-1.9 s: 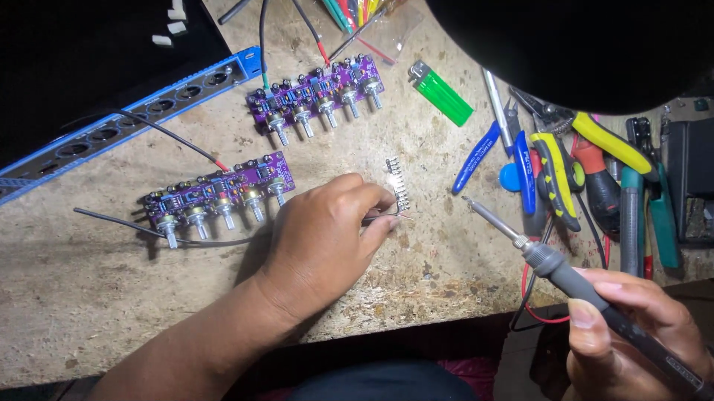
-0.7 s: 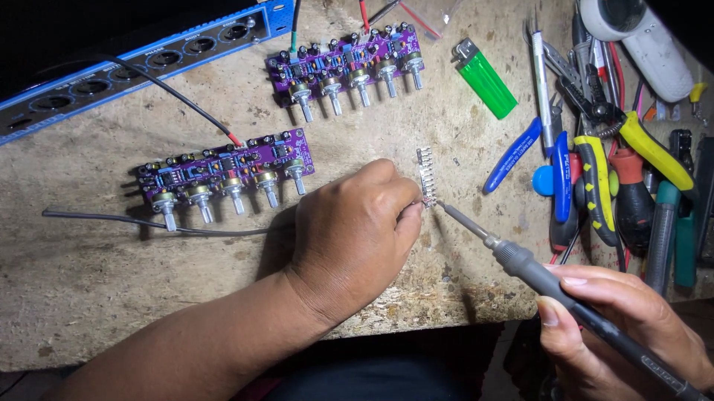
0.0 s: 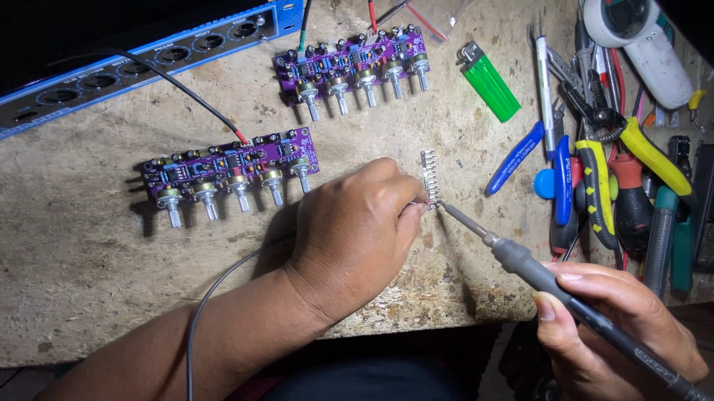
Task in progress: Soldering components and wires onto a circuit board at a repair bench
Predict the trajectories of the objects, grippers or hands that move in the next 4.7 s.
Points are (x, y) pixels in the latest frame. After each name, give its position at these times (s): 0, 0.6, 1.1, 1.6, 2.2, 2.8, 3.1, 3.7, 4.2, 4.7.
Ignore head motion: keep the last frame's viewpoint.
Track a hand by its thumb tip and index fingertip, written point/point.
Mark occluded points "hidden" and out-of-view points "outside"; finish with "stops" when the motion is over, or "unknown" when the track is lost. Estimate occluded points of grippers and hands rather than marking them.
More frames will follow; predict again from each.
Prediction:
gray and black soldering iron: (521, 262) (521, 261) (522, 262) (550, 268) (533, 234) stops
left hand: (420, 209)/(418, 208) (420, 210)/(412, 213) (421, 210)/(409, 214) (421, 211)/(406, 215) stops
right hand: (543, 306)/(564, 272) (541, 304)/(566, 267) (548, 308)/(573, 270) (600, 286)/(602, 265) (581, 241)/(591, 233) stops

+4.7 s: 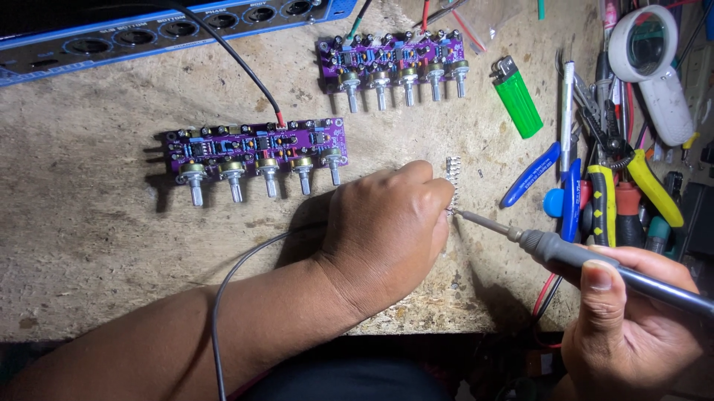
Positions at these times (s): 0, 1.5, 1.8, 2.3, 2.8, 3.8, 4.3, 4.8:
gray and black soldering iron: (552, 250) (616, 264) (609, 272) (548, 188) (533, 183) (527, 186) stops
short dark gray cable: (244, 257) (245, 258) (245, 257) (250, 257) (254, 257) (279, 234) (287, 209) (271, 197)
left hand: (439, 216)/(429, 218) (442, 218)/(430, 220) (445, 214)/(432, 219) (446, 214)/(440, 216) (448, 225)/(444, 215) (448, 220)/(443, 219) (451, 214)/(440, 222) (455, 221)/(441, 230)
right hand: (599, 262)/(603, 252) (677, 312)/(664, 283) (636, 337)/(654, 305) (489, 240)/(536, 226) (476, 234)/(518, 219) (463, 242)/(512, 220) (474, 239)/(513, 218) (475, 235)/(510, 220)

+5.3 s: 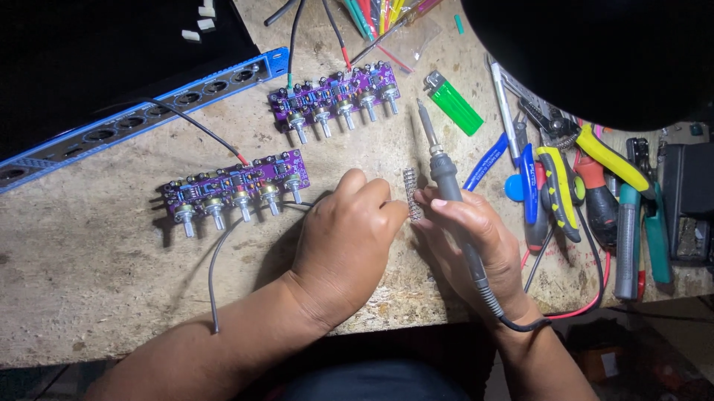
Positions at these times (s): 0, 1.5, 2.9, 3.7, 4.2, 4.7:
gray and black soldering iron: (446, 178) (454, 179) (472, 187) (454, 180) (455, 181) (546, 223)
short dark gray cable: (240, 222) (234, 219) (217, 229) (289, 200) stops
left hand: (392, 217)/(388, 229) (404, 217)/(401, 222) (403, 220)/(402, 217) (401, 223)/(395, 227) stops
right hand: (420, 226)/(436, 207) (423, 227)/(442, 209) (420, 239)/(450, 218) (419, 232)/(444, 214) (421, 231)/(446, 213) (538, 276)/(568, 237)

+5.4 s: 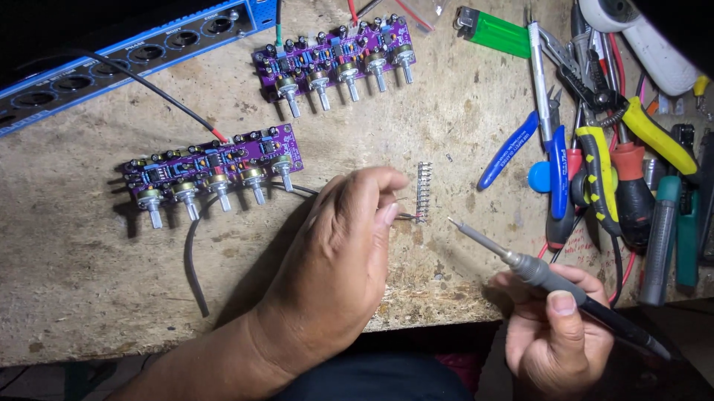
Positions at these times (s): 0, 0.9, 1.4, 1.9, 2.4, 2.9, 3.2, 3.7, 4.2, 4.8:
gray and black soldering iron: (540, 275) (531, 252) (530, 250) (528, 250) (558, 241) (487, 184) (484, 186) (481, 187) (482, 187) (491, 191)
strip of metal connector terminals: (424, 192) (424, 192) (424, 192) (424, 192) (424, 192) (437, 200) (440, 199) (436, 200) (433, 201) (426, 197)
left hand: (387, 210)/(401, 184) (410, 235)/(405, 212) (405, 234)/(405, 210) (409, 233)/(407, 210) (439, 250)/(414, 212) (419, 224)/(406, 220) (403, 219)/(401, 224) (411, 223)/(397, 229) (411, 219)/(395, 227) (384, 218)/(386, 230)
right hand: (562, 297)/(558, 266) (561, 259)/(545, 248) (558, 257)/(541, 247) (555, 258)/(539, 246) (576, 268)/(586, 242) (436, 231)/(470, 205) (441, 232)/(466, 209) (437, 233)/(462, 211) (438, 233)/(466, 213) (447, 244)/(480, 216)

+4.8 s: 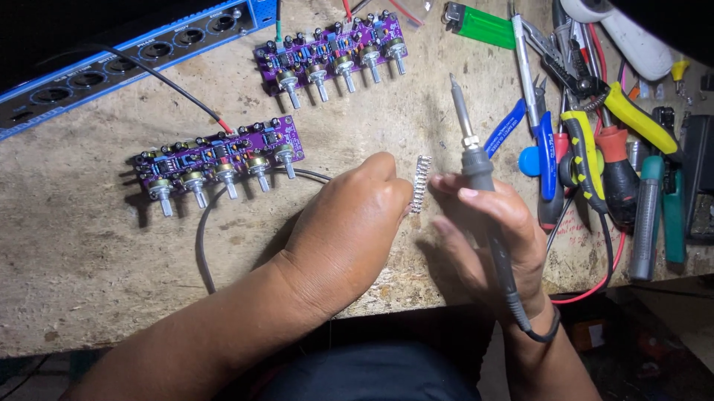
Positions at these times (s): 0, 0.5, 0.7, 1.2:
gray and black soldering iron: (479, 175) (532, 289) (503, 266) (494, 254)
right hand: (440, 228)/(469, 198) (577, 309)/(558, 278) (540, 279)/(529, 256) (522, 267)/(520, 244)

